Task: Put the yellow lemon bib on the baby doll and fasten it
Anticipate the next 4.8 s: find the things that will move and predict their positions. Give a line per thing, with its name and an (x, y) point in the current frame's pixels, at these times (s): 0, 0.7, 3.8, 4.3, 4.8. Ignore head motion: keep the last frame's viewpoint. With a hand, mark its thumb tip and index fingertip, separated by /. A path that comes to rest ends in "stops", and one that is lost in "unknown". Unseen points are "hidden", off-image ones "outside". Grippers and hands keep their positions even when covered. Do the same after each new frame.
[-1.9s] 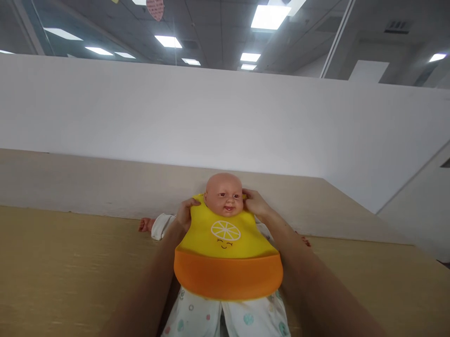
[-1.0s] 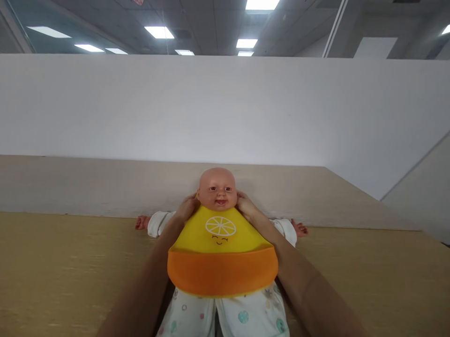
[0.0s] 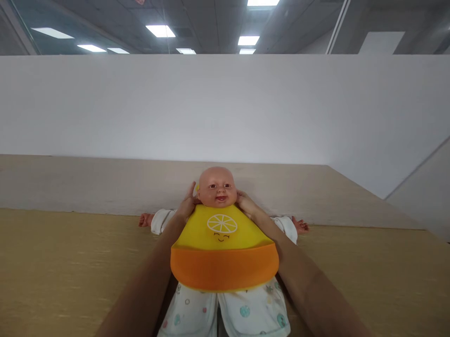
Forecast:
left hand: (205, 201)/(194, 183) (203, 197)/(195, 183) (200, 190)/(198, 187) (201, 190)/(203, 192) (202, 190)/(208, 191)

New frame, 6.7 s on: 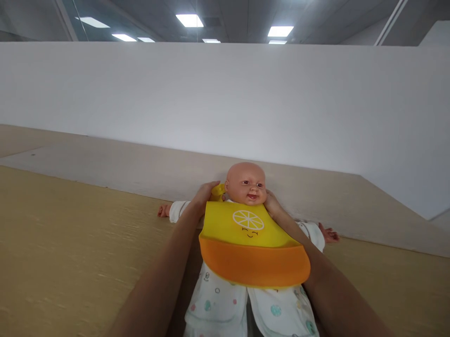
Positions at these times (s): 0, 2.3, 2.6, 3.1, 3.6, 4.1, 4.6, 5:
left hand: (222, 183)/(225, 190) (223, 187)/(220, 193) (225, 188)/(220, 193) (222, 185)/(221, 190) (223, 183)/(221, 190) (220, 188)/(224, 193) (227, 185)/(229, 181) (225, 186)/(231, 186)

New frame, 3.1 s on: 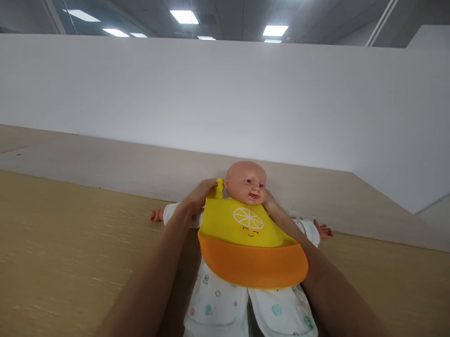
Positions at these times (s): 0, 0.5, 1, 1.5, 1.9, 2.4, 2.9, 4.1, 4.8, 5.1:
yellow lemon bib with orange pocket: (250, 236) (249, 236) (248, 239) (245, 237) (243, 237) (239, 233) (235, 225) (233, 217) (240, 217) (240, 217)
baby doll in white pajamas: (248, 255) (248, 255) (246, 257) (245, 255) (243, 256) (240, 253) (238, 250) (241, 256) stops
left hand: (220, 184)/(218, 189) (220, 182)/(219, 190) (217, 188)/(221, 192) (224, 184)/(227, 180) (222, 185)/(228, 185) (221, 193)/(228, 193) (220, 193)/(223, 193) (209, 201)/(211, 199) (235, 254)/(239, 241) (237, 258)/(242, 242)
right hand: (251, 191)/(251, 192) (250, 193)/(248, 193) (251, 192)/(247, 188) (256, 186)/(249, 183) (257, 185)/(249, 185) (256, 192)/(249, 195) (259, 197)/(253, 195) (267, 212)/(261, 205) (294, 225)/(287, 217) (301, 255)/(291, 244)

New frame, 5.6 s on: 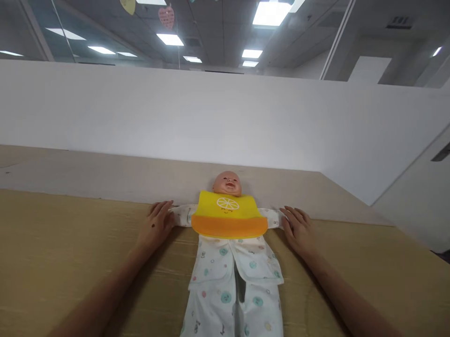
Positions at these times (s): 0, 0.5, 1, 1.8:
left hand: (173, 214)/(176, 204) (175, 214)/(177, 214) (171, 214)/(174, 214) (187, 188)/(189, 188)
right hand: (284, 220)/(280, 212) (283, 218)/(281, 218) (281, 220)/(277, 216) (262, 199)/(259, 196)

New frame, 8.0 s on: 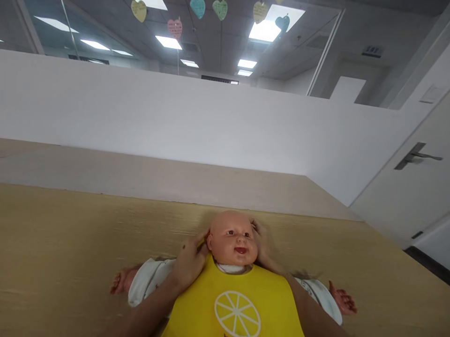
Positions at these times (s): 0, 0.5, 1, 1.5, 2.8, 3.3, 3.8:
yellow lemon bib with orange pocket: (238, 318) (235, 319) (234, 316) (234, 313) (397, 234) (339, 231) hidden
left hand: (208, 243)/(216, 232) (207, 245)/(214, 237) (200, 234)/(203, 222) (198, 245)/(207, 225) (203, 246)/(206, 246) stops
right hand: (245, 222)/(245, 228) (244, 222)/(244, 227) (255, 210)/(259, 209) (212, 239)/(208, 242) (400, 164)/(410, 167) (383, 198)/(396, 199) unknown

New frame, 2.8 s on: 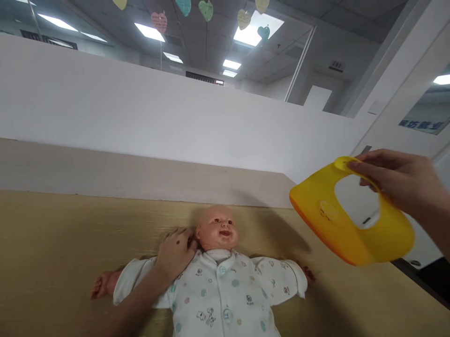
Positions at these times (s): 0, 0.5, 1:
yellow lemon bib with orange pocket: (345, 215) (308, 218) hidden
right hand: (347, 161)/(354, 164) (339, 189)/(348, 190) unknown

